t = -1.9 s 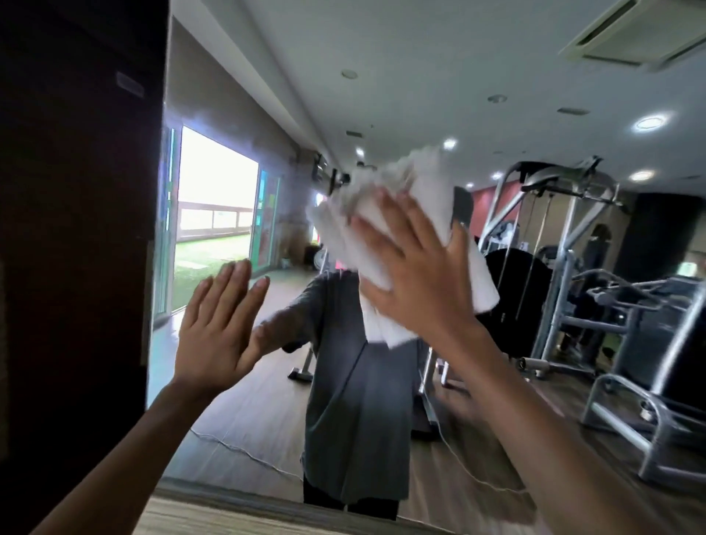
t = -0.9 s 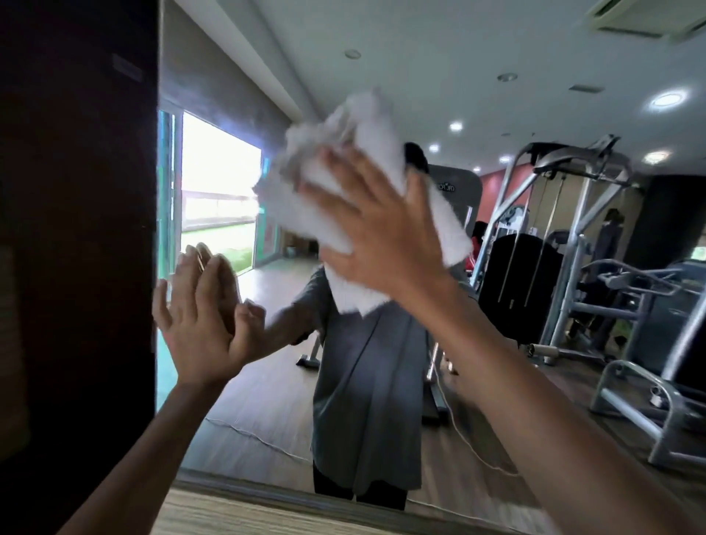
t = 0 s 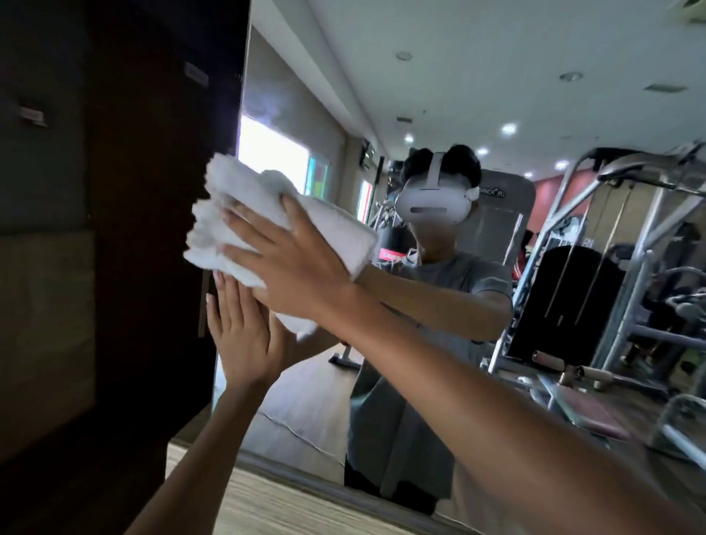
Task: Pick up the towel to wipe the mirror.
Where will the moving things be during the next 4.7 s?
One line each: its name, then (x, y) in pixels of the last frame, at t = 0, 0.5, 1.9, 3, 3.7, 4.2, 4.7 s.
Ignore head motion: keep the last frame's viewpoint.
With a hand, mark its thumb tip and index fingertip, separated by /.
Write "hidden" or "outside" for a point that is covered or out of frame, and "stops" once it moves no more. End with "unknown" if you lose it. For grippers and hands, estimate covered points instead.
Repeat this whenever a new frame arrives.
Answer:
white towel: (278, 234) (281, 264) (574, 304) outside outside outside outside
left hand: (267, 311)/(233, 277) (262, 344)/(226, 313) (410, 366)/(392, 318) (582, 398)/(566, 348) outside/(673, 391) outside outside
right hand: (259, 279)/(228, 243) (250, 293)/(230, 251) (514, 320)/(536, 259) (700, 356)/outside outside outside outside

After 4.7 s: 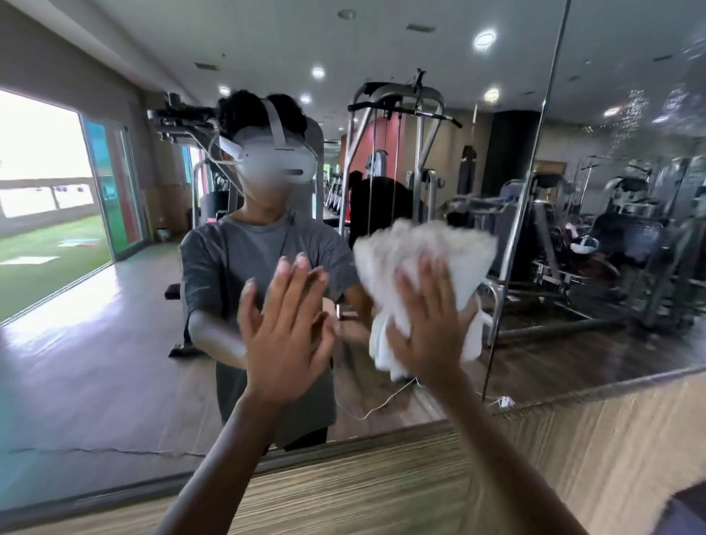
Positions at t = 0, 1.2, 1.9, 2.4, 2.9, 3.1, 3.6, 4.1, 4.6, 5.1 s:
white towel: (425, 292) (452, 372) (426, 372) (294, 403) (201, 449) (162, 451) (9, 493) outside outside outside
left hand: (321, 314)/(313, 270) (292, 388)/(295, 352) (157, 439)/(142, 400) (55, 504)/(14, 468) outside outside outside outside outside outside
right hand: (388, 309)/(402, 262) (421, 388)/(441, 354) (397, 360)/(431, 346) (270, 440)/(254, 395) (185, 488)/(144, 475) (146, 491)/(102, 468) outside outside outside outside

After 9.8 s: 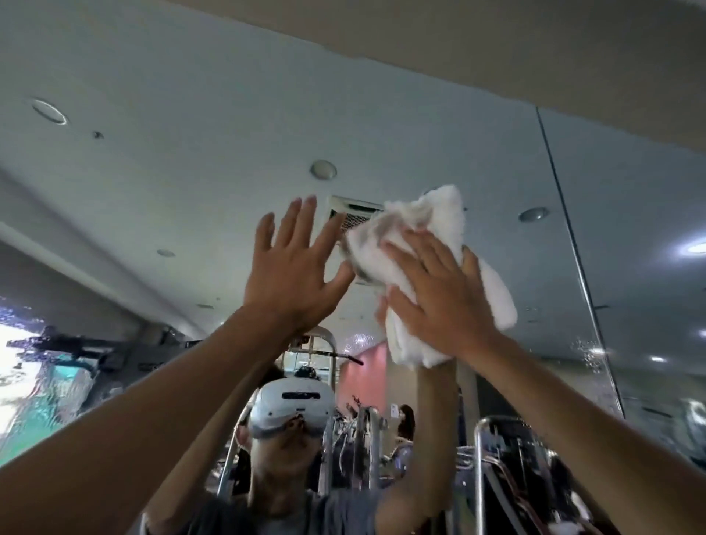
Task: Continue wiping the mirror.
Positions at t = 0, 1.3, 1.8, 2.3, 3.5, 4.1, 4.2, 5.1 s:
white towel: (428, 276) (457, 219) (456, 232) (460, 261) (446, 256) (433, 321) (448, 325) (409, 356)
left hand: (350, 261)/(340, 210) (344, 255)/(317, 203) (343, 251)/(317, 201) (337, 287)/(316, 233) (336, 298)/(316, 237) (333, 302)/(313, 243) (334, 301)/(314, 245) (324, 346)/(307, 283)
right hand: (389, 287)/(386, 242) (431, 204)/(446, 172) (434, 227)/(450, 192) (445, 257)/(449, 217) (410, 249)/(422, 208) (409, 347)/(398, 287) (441, 356)/(415, 297) (379, 380)/(361, 315)

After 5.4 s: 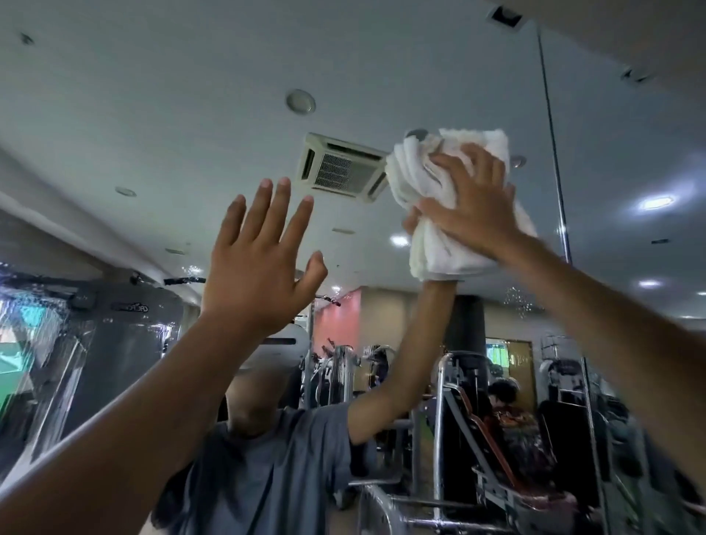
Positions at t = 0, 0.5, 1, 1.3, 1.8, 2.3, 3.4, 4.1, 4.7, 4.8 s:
white towel: (456, 202) (422, 209) (433, 221) (389, 266) (402, 267) (402, 256) (417, 291) (446, 338) (458, 381) (463, 326)
left hand: (317, 250)/(301, 193) (318, 278)/(297, 217) (315, 283)/(296, 220) (318, 283)/(296, 221) (317, 284)/(295, 221) (316, 288)/(295, 224) (307, 306)/(291, 243) (304, 352)/(287, 285) (295, 398)/(286, 333) (295, 399)/(286, 332)
right hand: (419, 198)/(433, 154) (392, 213)/(399, 158) (418, 232)/(410, 178) (354, 294)/(347, 235) (363, 279)/(369, 222) (364, 259)/(378, 208) (387, 310)/(386, 250) (428, 369)/(410, 310) (436, 404)/(435, 339) (427, 327)/(451, 277)

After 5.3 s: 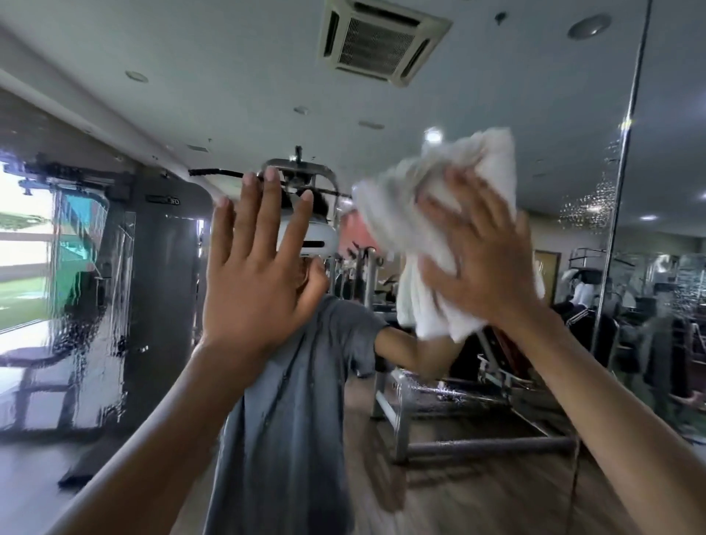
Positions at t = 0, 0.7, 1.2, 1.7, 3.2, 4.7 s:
white towel: (450, 229) (453, 290) (473, 300) (478, 333) (443, 504) (380, 509)
left hand: (312, 249)/(296, 183) (310, 350)/(294, 295) (311, 351)/(295, 295) (317, 352)/(295, 297) (300, 452)/(291, 399) (298, 458)/(292, 402)
right hand: (417, 253)/(423, 187) (398, 282)/(442, 234) (423, 290)/(466, 245) (434, 328)/(473, 285) (407, 524)/(423, 475) outside/(352, 474)

